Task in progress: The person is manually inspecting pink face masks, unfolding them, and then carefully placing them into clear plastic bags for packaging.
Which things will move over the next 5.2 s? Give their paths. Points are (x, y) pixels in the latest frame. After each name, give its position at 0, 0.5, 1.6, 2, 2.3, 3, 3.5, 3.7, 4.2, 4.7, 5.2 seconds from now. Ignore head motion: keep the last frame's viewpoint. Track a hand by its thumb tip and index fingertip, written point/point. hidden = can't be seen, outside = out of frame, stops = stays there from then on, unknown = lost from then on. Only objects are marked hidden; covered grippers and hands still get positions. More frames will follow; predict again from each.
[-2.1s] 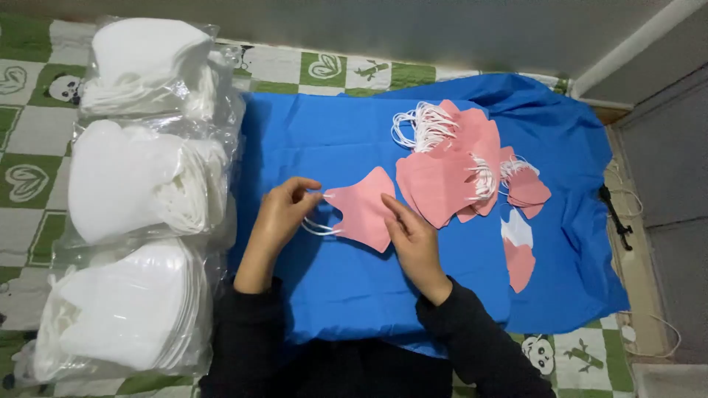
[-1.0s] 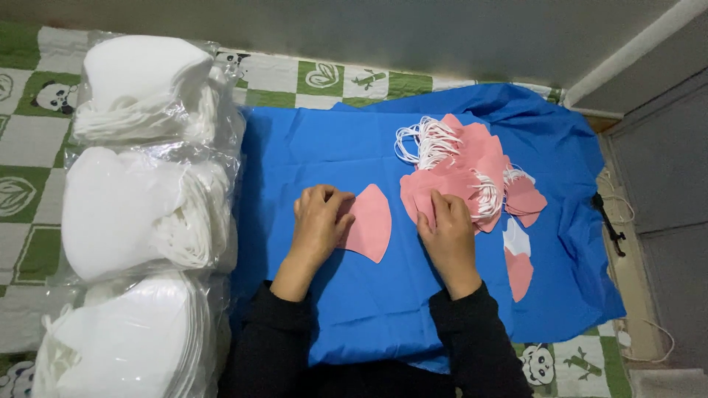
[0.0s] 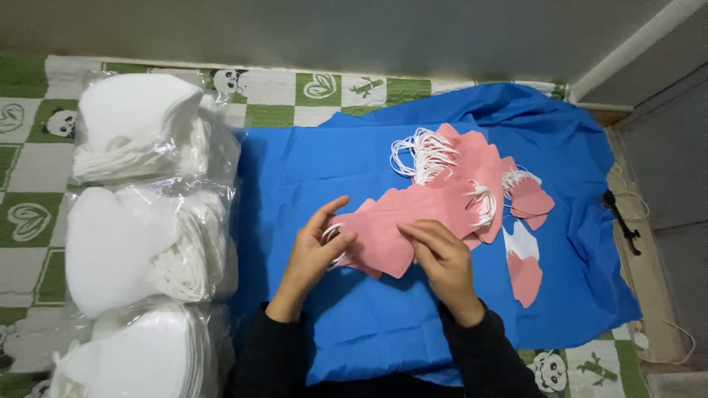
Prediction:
pink face mask: (376, 242) (362, 208) (363, 157) (363, 157) (363, 157) hidden hidden hidden hidden hidden hidden
pink face mask: (439, 207) (439, 207) (439, 207) (466, 194) (388, 232) (363, 205) (362, 193) stops
pink face mask: hidden hidden hidden (428, 180) (428, 180) (428, 180) (428, 180) (428, 180) (428, 180) (430, 191) (397, 236)
left hand: (355, 240)/(346, 201) (327, 227)/(325, 212) (328, 227)/(320, 214) (337, 227)/(323, 196) (347, 262)/(338, 206) (325, 231)/(321, 219) (316, 245)/(313, 230) (319, 246)/(316, 215) (325, 235)/(316, 212) (327, 231)/(321, 208) (336, 256)/(330, 193)
right hand: (413, 238)/(400, 225) (394, 227)/(380, 209) (432, 232)/(434, 206) (489, 229)/(484, 206) (417, 249)/(430, 223) (385, 247)/(379, 221) (381, 240)/(377, 216) (379, 237)/(371, 221) (409, 225)/(420, 203) (438, 219)/(436, 213) (435, 266)/(436, 251)

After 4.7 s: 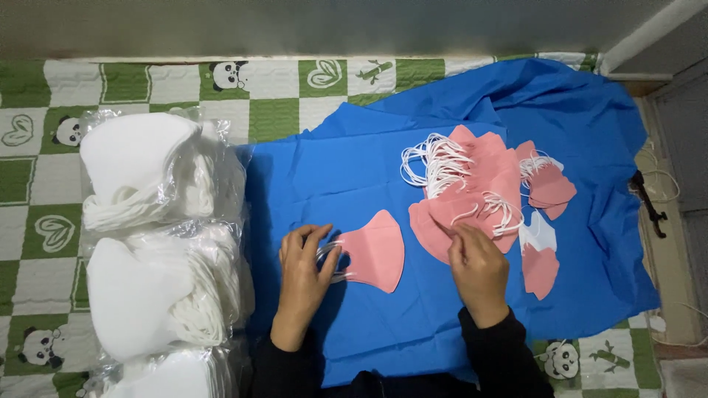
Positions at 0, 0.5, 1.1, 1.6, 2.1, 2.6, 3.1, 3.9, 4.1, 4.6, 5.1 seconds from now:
pink face mask: (449, 224) (414, 277) (372, 254) (369, 251) (374, 250) (374, 250) (374, 250) hidden hidden hidden hidden
pink face mask: hidden (447, 225) (447, 225) (447, 225) (447, 225) (447, 225) (455, 229) (373, 251) stops
left hand: (341, 251)/(333, 228) (350, 305)/(342, 219) (329, 254)/(329, 237) (331, 255)/(339, 235) (339, 250)/(332, 226) (346, 252)/(342, 228) (367, 270)/(348, 221) (328, 256)/(327, 244) (329, 255)/(326, 242) (328, 252)/(333, 238) (336, 255)/(331, 233)
right hand: (457, 234)/(454, 228) (453, 291)/(455, 276) (407, 255)/(401, 230) (402, 252)/(388, 237) (427, 242)/(437, 220) (451, 237)/(437, 209) (441, 278)/(434, 257) (401, 249)/(399, 223) (400, 248)/(396, 223) (398, 247)/(395, 225) (431, 242)/(441, 219)

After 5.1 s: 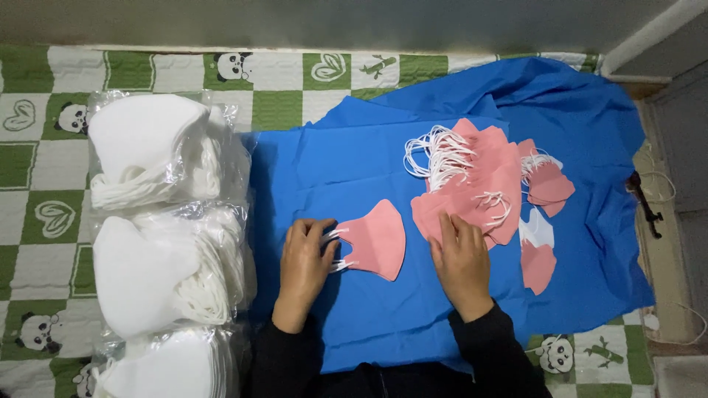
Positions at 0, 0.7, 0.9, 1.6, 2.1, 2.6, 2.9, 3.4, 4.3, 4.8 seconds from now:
pink face mask: (448, 212) (449, 214) (481, 215) (380, 255) (373, 238) (373, 238) (375, 238) (375, 238) (375, 238) hidden
pink face mask: hidden hidden (448, 220) (448, 220) (448, 220) (448, 220) (448, 220) (448, 220) (415, 273) (376, 250)
left hand: (337, 246)/(332, 224) (339, 233)/(335, 215) (343, 231)/(337, 215) (372, 288)/(362, 223) (337, 242)/(335, 232) (335, 243)/(332, 224) (330, 244)/(333, 228) (336, 244)/(331, 223) (360, 272)/(341, 205) (347, 248)/(343, 219)
right hand: (431, 235)/(441, 212) (454, 219)/(441, 207) (489, 223)/(489, 206) (402, 259)/(402, 228) (392, 240)/(395, 209) (389, 239)/(391, 213) (405, 238)/(416, 214) (431, 229)/(430, 214) (433, 300)/(429, 277) (401, 257)/(405, 230)

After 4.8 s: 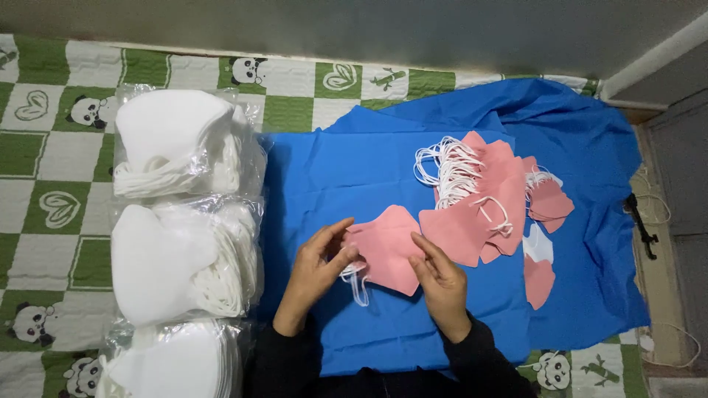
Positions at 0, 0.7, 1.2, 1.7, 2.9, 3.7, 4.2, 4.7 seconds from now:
pink face mask: (456, 231) (456, 231) (456, 231) (457, 225) (380, 250) stops
left hand: (358, 251)/(354, 223) (340, 245)/(343, 229) (346, 252)/(342, 225) (348, 245)/(338, 222) (342, 253)/(340, 228) (340, 254)/(333, 225) (344, 249)/(332, 224) (343, 249)/(333, 224)
right hand: (409, 262)/(414, 236) (401, 252)/(403, 229) (425, 251)/(439, 229) (445, 243)/(437, 220) (405, 255)/(406, 226) (460, 239)/(467, 226) (496, 233)/(525, 208) (493, 231)/(526, 207)

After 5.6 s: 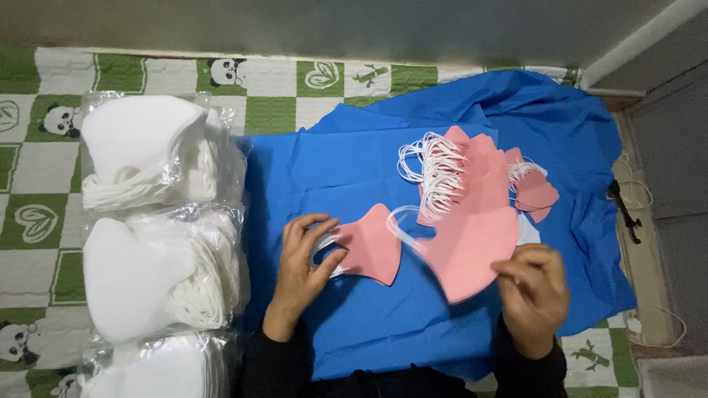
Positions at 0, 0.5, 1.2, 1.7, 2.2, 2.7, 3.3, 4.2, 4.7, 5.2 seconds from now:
pink face mask: (469, 250) (388, 266) (372, 242) (372, 243) (372, 243) (372, 243) (372, 243) hidden hidden hidden
pink face mask: hidden (486, 199) (486, 199) (486, 199) (486, 199) (486, 199) (481, 219) (372, 248) (369, 243) (367, 244)
left hand: (348, 253)/(339, 223) (357, 287)/(366, 248) (331, 250)/(330, 229) (332, 255)/(324, 226) (341, 246)/(334, 216) (343, 247)/(337, 218) (345, 248)/(339, 218) (332, 244)/(332, 230) (325, 254)/(329, 228) (324, 245)/(335, 228)
right hand: (498, 267)/(499, 267) (442, 282)/(429, 269) (402, 245)/(393, 228) (443, 232)/(445, 222) (486, 218)/(516, 200) (484, 217)/(516, 193) (511, 235)/(505, 231) (405, 253)/(396, 248) (396, 248)/(384, 241) (396, 250)/(382, 243)

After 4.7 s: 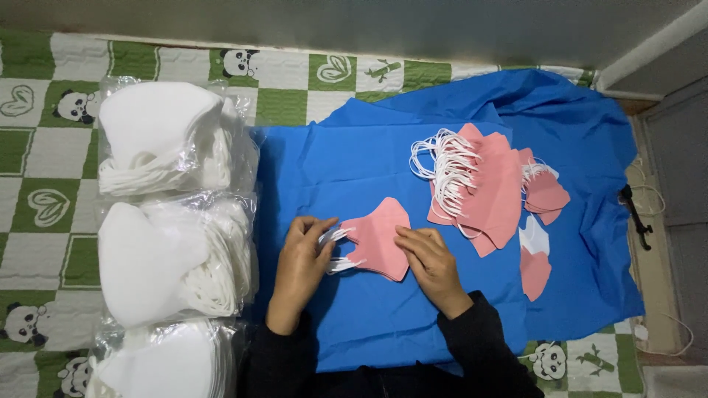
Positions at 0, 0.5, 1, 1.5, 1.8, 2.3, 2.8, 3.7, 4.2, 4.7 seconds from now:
pink face mask: (493, 198) (493, 198) (493, 198) (493, 198) (491, 206) (411, 286) (387, 249) (378, 239) stops
left hand: (333, 249)/(337, 223) (331, 240)/(343, 223) (339, 248)/(339, 216) (343, 249)/(340, 217) (349, 252)/(341, 215) (338, 267)/(356, 212) (343, 250)/(342, 235) (339, 244)/(345, 224) (347, 248)/(338, 219) (349, 241)/(333, 215)
right hand: (403, 245)/(392, 237) (404, 247)/(390, 239) (501, 218)/(532, 199) (495, 218)/(526, 199) (509, 222)/(514, 219) (446, 300)/(448, 296) (422, 258)/(419, 263) (416, 245)/(402, 247) (501, 216)/(517, 198) (490, 219)/(524, 199)

